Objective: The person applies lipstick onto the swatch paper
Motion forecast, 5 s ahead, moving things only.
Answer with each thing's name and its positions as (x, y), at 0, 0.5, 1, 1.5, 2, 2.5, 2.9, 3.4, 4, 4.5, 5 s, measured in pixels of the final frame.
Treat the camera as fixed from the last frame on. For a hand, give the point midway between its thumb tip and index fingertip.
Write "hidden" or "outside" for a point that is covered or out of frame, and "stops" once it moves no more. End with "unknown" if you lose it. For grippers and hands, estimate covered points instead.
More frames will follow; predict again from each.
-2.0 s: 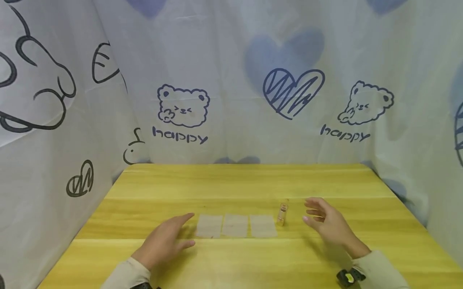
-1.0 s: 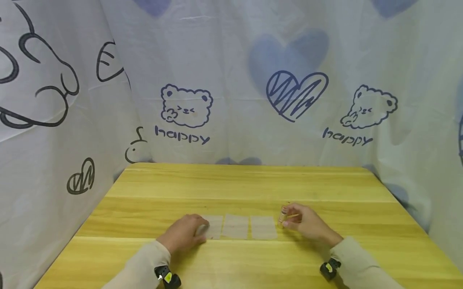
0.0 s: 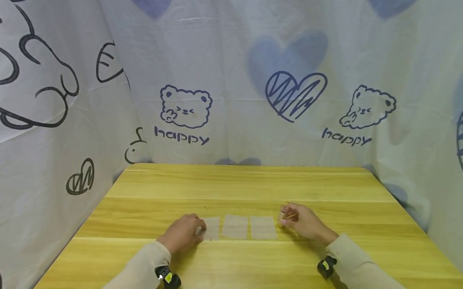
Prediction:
red lipstick in metallic tube: (282, 218) (283, 214) (277, 215) (266, 215) (254, 223) (248, 227) (249, 228) (249, 229) (257, 224) (263, 221) (266, 220)
clear lipstick cap: (284, 210) (283, 207) (275, 208) (260, 212) (247, 221) (239, 225) (240, 227) (239, 229) (230, 225) (229, 228) (223, 231)
left hand: (204, 230) (204, 231) (212, 225) (225, 218) (237, 216) (240, 222) (240, 224) (240, 227) (232, 221) (228, 226) (224, 233)
right hand: (276, 212) (277, 209) (272, 211) (260, 213) (251, 222) (246, 223) (247, 225) (247, 226) (255, 221) (261, 218) (261, 218)

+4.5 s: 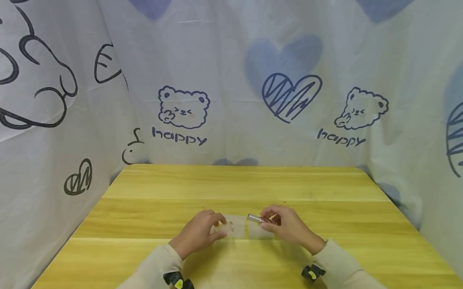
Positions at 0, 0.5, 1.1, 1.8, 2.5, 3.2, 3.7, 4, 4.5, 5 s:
red lipstick in metallic tube: (260, 220) (263, 218) (263, 220) (263, 220) (262, 220) (252, 220) (245, 220) stops
clear lipstick cap: (226, 227) (220, 230) (219, 237) (218, 240) (217, 239) hidden hidden hidden hidden hidden
left hand: (226, 225) (222, 232) (219, 237) (218, 239) (224, 227) (234, 210) (240, 214) (239, 213) (237, 209) (236, 208)
right hand: (258, 217) (258, 217) (258, 218) (258, 218) (257, 218) (250, 219) (243, 221) (240, 222) stops

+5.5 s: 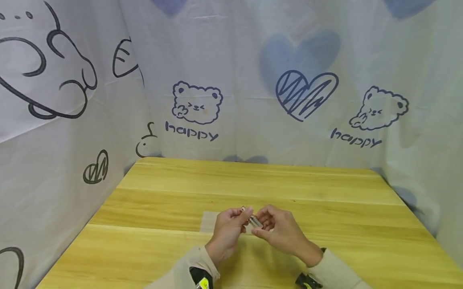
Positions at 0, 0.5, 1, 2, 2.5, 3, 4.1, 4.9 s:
right hand: (251, 221) (252, 220) (253, 218) (254, 211) stops

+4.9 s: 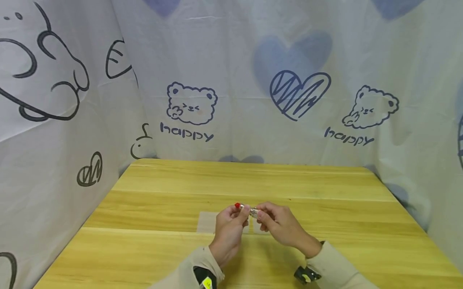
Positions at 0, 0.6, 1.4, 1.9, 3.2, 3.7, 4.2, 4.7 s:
red lipstick in metallic tube: (250, 211) (251, 210) (253, 209) (253, 202) (245, 198) (243, 198) (239, 202) (234, 205)
left hand: (246, 202) (246, 202) (248, 201) (244, 200) (216, 200) (212, 204) (208, 212) (203, 219)
right hand: (252, 209) (250, 209) (253, 207) (253, 201) (244, 197) (242, 198) (238, 201) (234, 202)

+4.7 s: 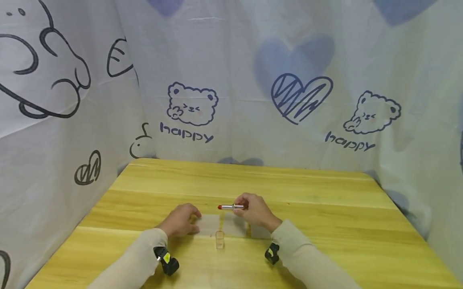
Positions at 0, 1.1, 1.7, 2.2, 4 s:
red lipstick in metallic tube: (233, 207) (222, 213) (221, 214) (220, 214) (219, 221)
right hand: (233, 205) (223, 211) (220, 210) (219, 210) (219, 216)

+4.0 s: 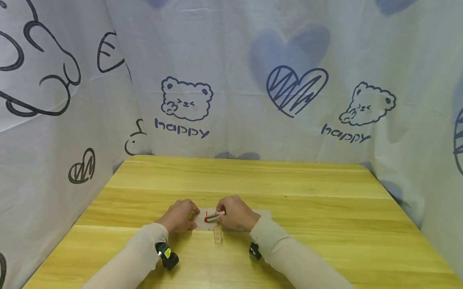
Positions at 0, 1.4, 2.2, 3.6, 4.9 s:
red lipstick in metallic tube: (216, 216) (218, 217) (227, 209) (246, 204) (246, 205)
left hand: (199, 216) (199, 216) (201, 213) (220, 211) (227, 215)
right hand: (216, 211) (220, 213) (227, 205) (245, 203) (244, 202)

